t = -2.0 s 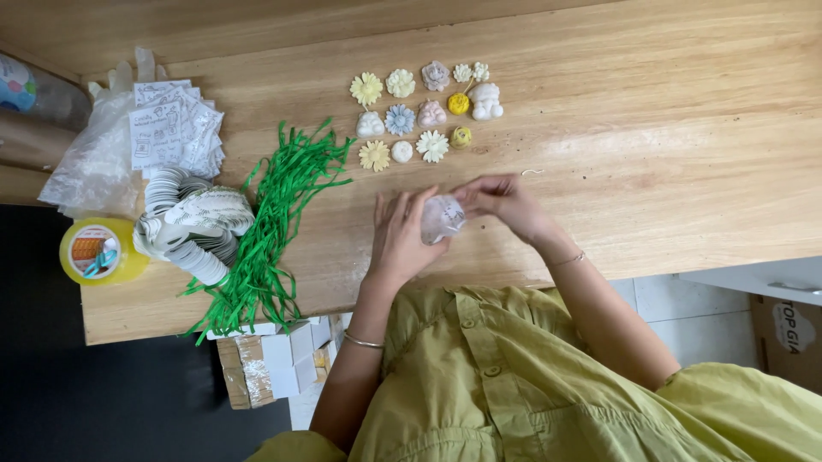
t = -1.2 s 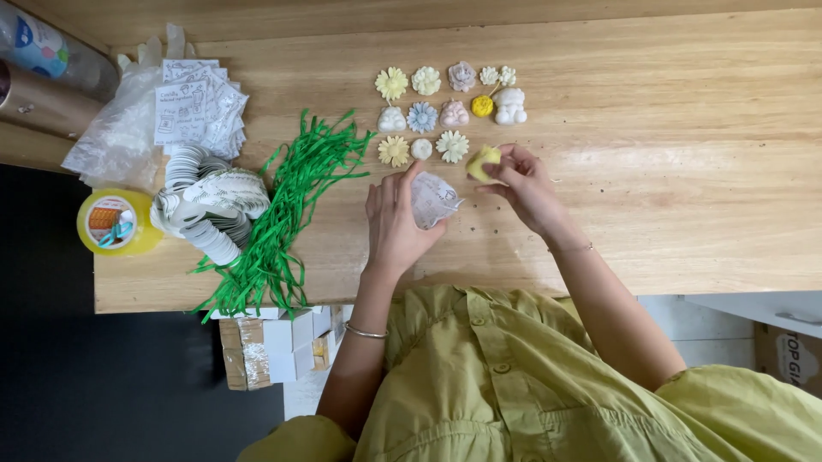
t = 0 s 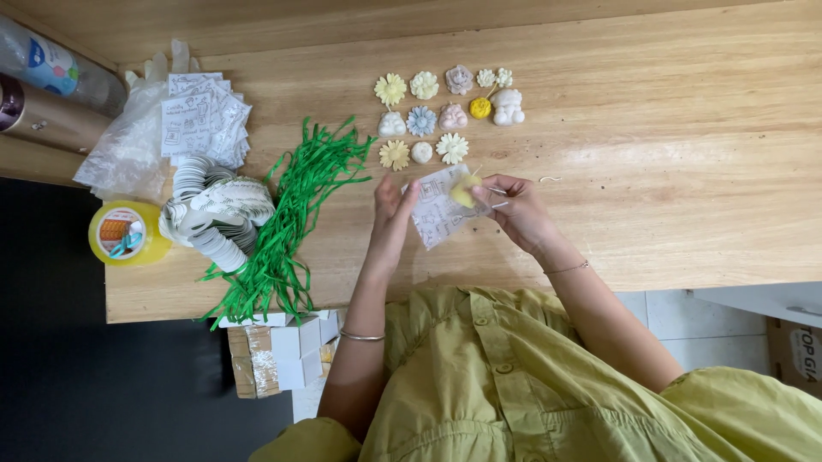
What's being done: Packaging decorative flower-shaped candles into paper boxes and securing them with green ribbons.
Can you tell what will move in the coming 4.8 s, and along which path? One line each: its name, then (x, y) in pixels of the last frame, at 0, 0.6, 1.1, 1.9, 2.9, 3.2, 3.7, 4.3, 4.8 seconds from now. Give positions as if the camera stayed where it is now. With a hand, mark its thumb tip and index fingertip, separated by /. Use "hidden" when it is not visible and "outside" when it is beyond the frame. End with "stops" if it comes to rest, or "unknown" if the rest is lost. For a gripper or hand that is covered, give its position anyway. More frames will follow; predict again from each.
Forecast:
pale yellow candle: (465, 190) (456, 206) (446, 204) (429, 195) (467, 200) (467, 209) (470, 223) (455, 239) (442, 245)
small printed clear plastic bag: (446, 205) (446, 204) (466, 204) (447, 190) (466, 191) (468, 196) (469, 211) (449, 228) (437, 231)
left hand: (424, 190)/(398, 173) (438, 197)/(446, 190) (469, 216)/(467, 200) (448, 201)/(444, 181) (438, 179)/(439, 187) (446, 183)/(445, 181) (437, 203)/(431, 172) (478, 257)/(405, 195) (457, 254)/(418, 215)
right hand: (478, 191)/(471, 191) (472, 207)/(462, 191) (467, 212)/(462, 204) (494, 206)/(500, 201) (502, 173)/(506, 151) (502, 181)/(513, 147) (499, 185)/(488, 169) (466, 187)/(459, 188) (447, 188)/(438, 190)

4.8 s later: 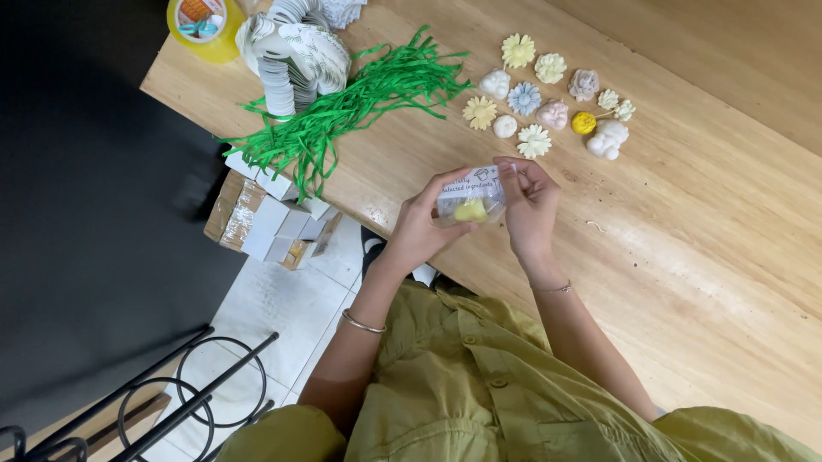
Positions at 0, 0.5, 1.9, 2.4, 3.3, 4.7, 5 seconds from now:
pale yellow candle: (470, 209) (388, 182) (346, 118) (341, 125) (408, 155) (462, 171) (458, 172)
small printed clear plastic bag: (471, 196) (394, 168) (345, 116) (338, 123) (406, 155) (460, 169) (459, 168)
green and white paper gift box: hidden hidden hidden hidden (221, 12) (443, 176) (451, 172)
left hand: (476, 226)/(467, 170) (383, 190)/(375, 152) (281, 67)/(281, 53) (277, 82)/(283, 74) (234, 83)/(233, 27) (413, 205)/(423, 206) (424, 196)/(440, 185)
right hand: (506, 166)/(495, 163) (430, 150)/(423, 147) (354, 119)/(353, 118) (344, 122)/(342, 116) (422, 157)/(421, 150) (450, 172)/(470, 165) (454, 177)/(475, 166)

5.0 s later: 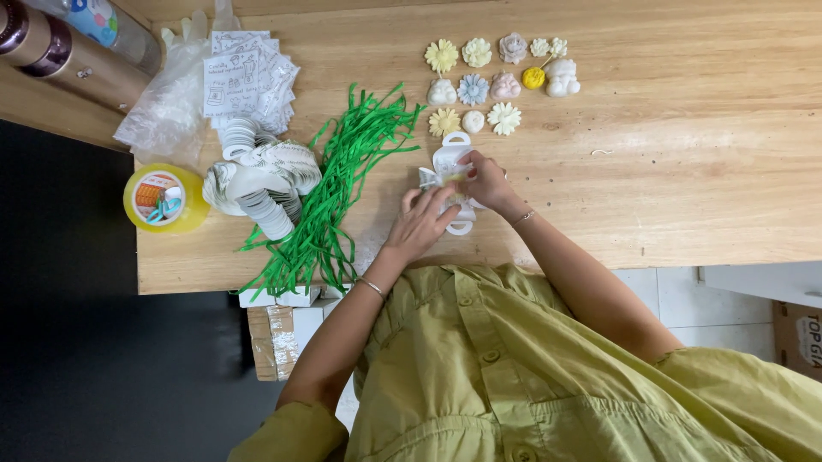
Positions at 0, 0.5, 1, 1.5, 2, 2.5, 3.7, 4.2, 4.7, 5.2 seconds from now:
green and white paper gift box: (451, 185) (458, 182) (459, 191) (447, 188) (483, 189) (518, 188) (528, 184) (533, 182) (530, 185) (512, 188)
left hand: (444, 220)/(453, 202) (457, 214)/(450, 120) (461, 193)/(456, 165) (442, 211)/(430, 162) (484, 212)/(472, 165) (519, 205)/(514, 165) (523, 185)/(520, 179) (526, 181)/(516, 174) (523, 185)/(523, 175) (511, 186)/(504, 179)
right hand: (453, 187)/(464, 166) (451, 186)/(465, 164) (467, 174)/(479, 156) (465, 187)/(459, 178) (500, 190)/(495, 182) (530, 185)/(524, 180) (537, 187)/(538, 179) (551, 192)/(553, 160) (542, 191)/(544, 170) (519, 189)/(520, 179)

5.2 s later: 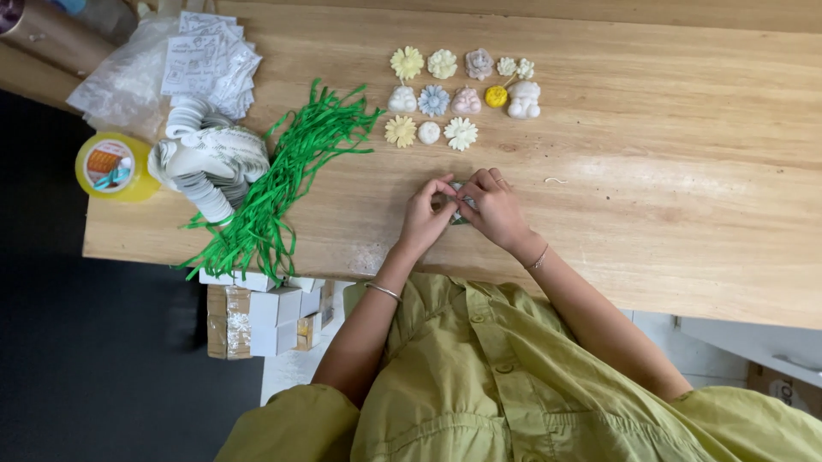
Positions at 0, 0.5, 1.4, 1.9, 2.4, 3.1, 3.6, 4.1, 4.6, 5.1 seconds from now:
green and white paper gift box: (459, 204) (413, 226) (464, 189) (512, 184) (517, 187) (526, 185) (550, 183) stops
green ribbon: hidden hidden (419, 202) (510, 232) (502, 237) (489, 234) (488, 203) (486, 197) (495, 185) (504, 176)
left hand: (457, 202)/(452, 194) (311, 142)/(303, 131) (482, 224)/(475, 221) (483, 209)/(485, 191) (484, 206)/(482, 194) (482, 207)/(488, 193) (450, 182)/(445, 181) (413, 146)/(422, 147) (476, 157)/(475, 136) (498, 152)/(502, 148)
right hand: (462, 206)/(463, 197) (465, 211)/(465, 202) (490, 184)/(479, 174) (518, 209)/(514, 206) (503, 216)/(505, 214) (496, 208)/(492, 210) (514, 209)/(507, 207) (548, 205)/(530, 198) (532, 196)/(522, 172) (538, 157)/(523, 161)

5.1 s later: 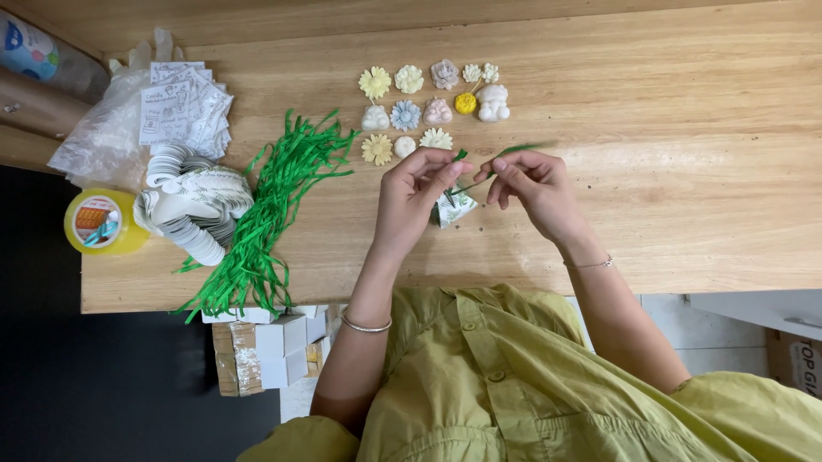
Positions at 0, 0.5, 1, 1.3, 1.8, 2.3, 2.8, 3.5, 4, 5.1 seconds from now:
green ribbon: (467, 186) (470, 187) (468, 193) (474, 191) (473, 197) (470, 195) (470, 201) (475, 203) (473, 199) (484, 190)
left hand: (456, 165)/(460, 160) (474, 169)/(474, 160) (472, 177)/(468, 174) (479, 191)/(478, 179) (477, 183)/(480, 183) (392, 203)/(391, 206) (367, 206)/(363, 209) (467, 209)/(461, 200) (447, 188)/(451, 199) (486, 196)/(481, 185)
right hand: (498, 163)/(486, 168) (482, 173)/(473, 175) (483, 186)/(476, 168) (496, 186)/(489, 184) (489, 190)/(487, 165) (584, 177)/(574, 181) (599, 174)/(593, 179) (489, 210)/(493, 205) (504, 195)/(504, 204) (491, 192)/(481, 181)

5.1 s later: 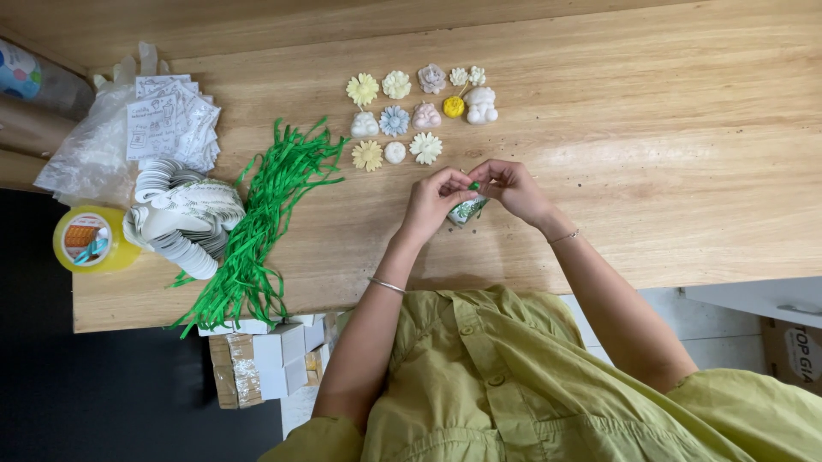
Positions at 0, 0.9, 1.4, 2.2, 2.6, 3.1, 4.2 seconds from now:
green and white paper gift box: (465, 207) (465, 207) (465, 207) (465, 207) (465, 194) (550, 69) (524, 33)
green ribbon: (473, 189) (476, 183) (468, 195) (464, 187) (455, 190) (535, 59) (527, 11)
left hand: (475, 194)/(470, 184) (468, 184)/(462, 182) (467, 179)/(470, 182) (438, 194)/(429, 191) (423, 204)/(419, 195) (383, 251)/(383, 247) (230, 228)/(207, 222)
right hand: (480, 190)/(470, 179) (481, 185)/(485, 173) (477, 191)/(479, 183) (499, 184)/(500, 177) (465, 202)/(460, 182) (550, 64)/(551, 53) (504, 165)/(502, 150)

